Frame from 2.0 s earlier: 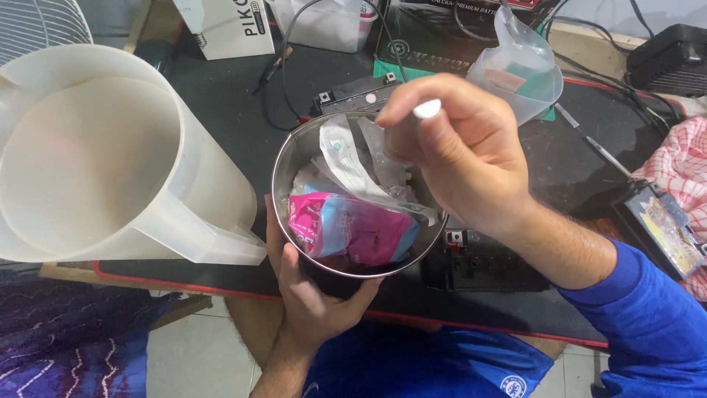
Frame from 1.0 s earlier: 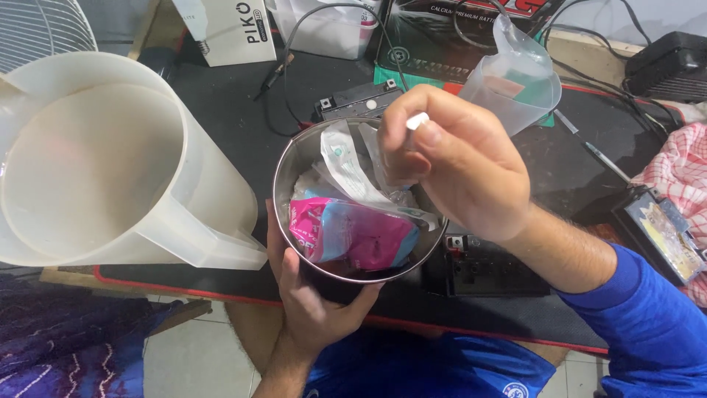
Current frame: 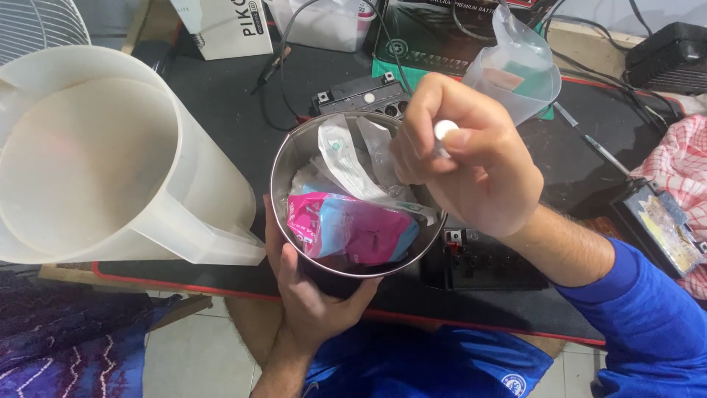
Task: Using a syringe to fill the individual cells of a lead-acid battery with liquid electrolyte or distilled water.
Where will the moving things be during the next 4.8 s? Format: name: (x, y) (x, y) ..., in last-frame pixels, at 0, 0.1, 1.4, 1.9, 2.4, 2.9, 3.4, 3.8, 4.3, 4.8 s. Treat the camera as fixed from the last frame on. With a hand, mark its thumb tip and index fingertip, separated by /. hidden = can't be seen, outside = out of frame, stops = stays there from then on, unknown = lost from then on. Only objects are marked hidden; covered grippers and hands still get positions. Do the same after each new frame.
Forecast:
plastic syringe with white plunger: (440, 146) (427, 144) (419, 138) (394, 145) (438, 163) (407, 148) (440, 156) (417, 159) (419, 148) (439, 149)
right hand: (444, 140)/(431, 148) (441, 131)/(419, 159) (440, 130)/(410, 142) (402, 137)/(358, 138) (451, 149)/(413, 161) (412, 148)/(371, 152) (450, 142)/(393, 156) (427, 157)/(404, 174) (428, 139)/(395, 152) (466, 130)/(409, 145)

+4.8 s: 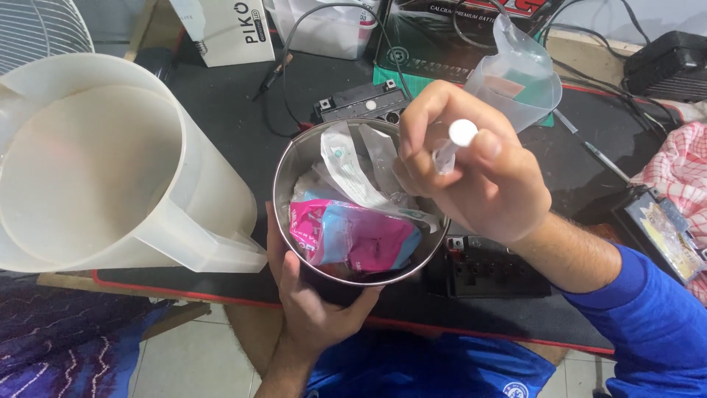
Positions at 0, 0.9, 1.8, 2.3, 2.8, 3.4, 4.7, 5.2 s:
plastic syringe with white plunger: (444, 157) (412, 154) (449, 168) (448, 142) (460, 158) (633, 266) (534, 268) (520, 267)
round metal tin holding wrappers: (359, 209) (360, 211) (361, 209) (362, 209) (361, 209) (347, 200) stops
left hand: (377, 276)/(288, 258) (378, 278)/(288, 258) (382, 278)/(289, 258) (377, 280)/(291, 258) (382, 274)/(292, 259) (367, 273)/(283, 266) (387, 266)/(329, 284) (389, 271)/(320, 276)
right hand: (472, 139)/(414, 153) (418, 157)/(396, 157) (446, 163)/(443, 172) (461, 143)/(431, 155) (468, 160)/(447, 169) outside/(698, 271) (542, 280)/(509, 280) (534, 276)/(496, 282)

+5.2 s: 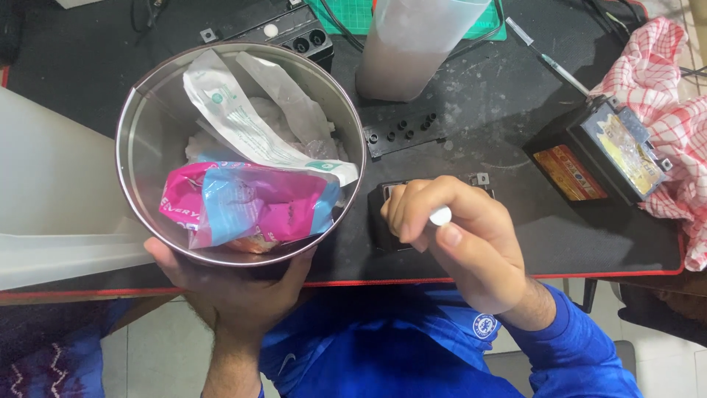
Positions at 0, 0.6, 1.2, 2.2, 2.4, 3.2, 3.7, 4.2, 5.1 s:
plastic syringe with white plunger: (433, 219) (412, 225) (413, 223) (415, 224) (417, 221) stops
left hand: (319, 235)/(236, 254) (349, 322)/(344, 323) (394, 221)/(410, 210) stops
right hand: (446, 230)/(410, 240) (418, 233)/(393, 222) (406, 229)/(422, 222) (426, 188)/(456, 219) (422, 199)/(446, 214) (418, 206)/(455, 208) (409, 206)/(446, 212) (414, 201)/(455, 213) (419, 216)/(455, 216)

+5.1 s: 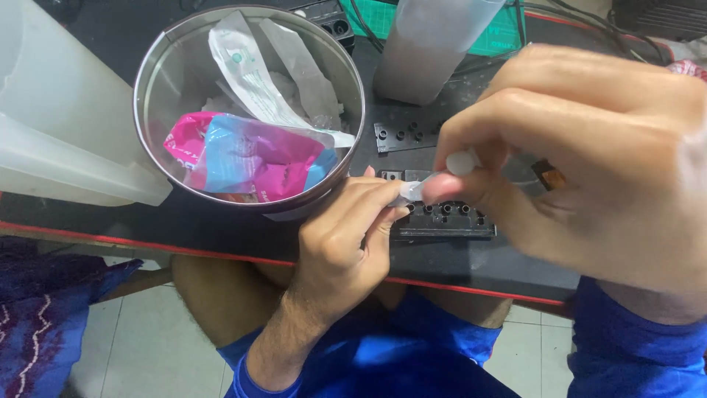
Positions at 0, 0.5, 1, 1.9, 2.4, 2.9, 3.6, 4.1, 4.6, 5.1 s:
left hand: (390, 200)/(407, 186) (396, 203)/(407, 187) (389, 202)/(405, 188) (390, 202)/(407, 188) (401, 208)/(414, 182) (411, 202)/(408, 194) (407, 202)/(409, 193) (415, 211)/(413, 190) (409, 203)/(405, 189) (410, 202)/(408, 191)
right hand: (410, 171)/(445, 175) (403, 177)/(441, 172) (430, 145)/(445, 169) (441, 141)/(446, 173) (434, 153)/(449, 183) (444, 156)/(462, 185) (440, 159)/(458, 181) (423, 161)/(443, 179) (422, 168)/(444, 179) (441, 161)/(445, 185)

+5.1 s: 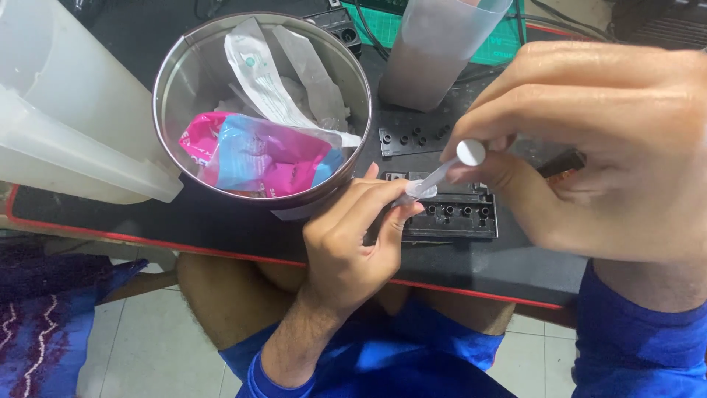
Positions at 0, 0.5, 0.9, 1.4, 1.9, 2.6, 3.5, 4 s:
plastic syringe with white plunger: (421, 189) (419, 189) (421, 190) (415, 191) (420, 188) (418, 185) (565, 118) hidden
left hand: (412, 200)/(411, 189) (406, 200)/(409, 190) (408, 200)/(411, 194) (410, 200)/(408, 190) (407, 199)/(409, 192) (411, 202)/(411, 192) (333, 229)/(185, 158) (324, 216)/(148, 153)
right hand: (443, 157)/(446, 180) (452, 148)/(444, 176) (443, 147)/(445, 168) (463, 169)/(443, 185) (453, 134)/(441, 178) (453, 152)/(447, 164) (675, 220)/(634, 151) unknown

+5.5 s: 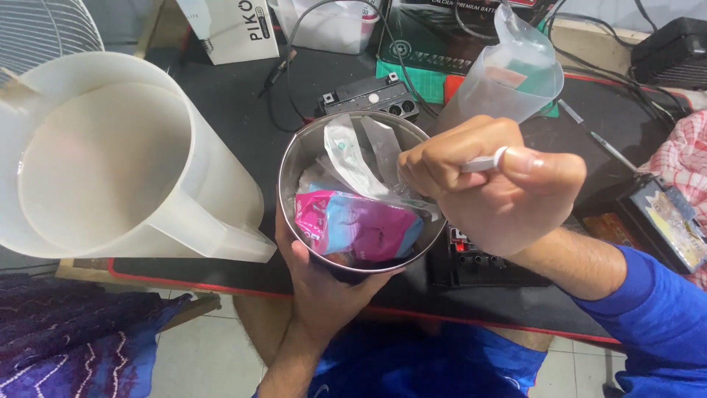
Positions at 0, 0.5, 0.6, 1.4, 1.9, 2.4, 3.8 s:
plastic syringe with white plunger: (464, 167) (468, 173) (467, 175) (443, 168) hidden hidden (462, 130)
left hand: (400, 263)/(293, 250) (396, 267)/(292, 248) (400, 263)/(292, 250) (400, 267)/(287, 250) (399, 264)/(281, 246) (398, 267)/(282, 228) (402, 268)/(282, 202)
right hand: (501, 166)/(491, 170) (497, 165)/(493, 178) (492, 165)/(491, 180) (456, 160)/(448, 182) (438, 166)/(434, 185) (434, 171)/(421, 180) (485, 132)/(444, 131)

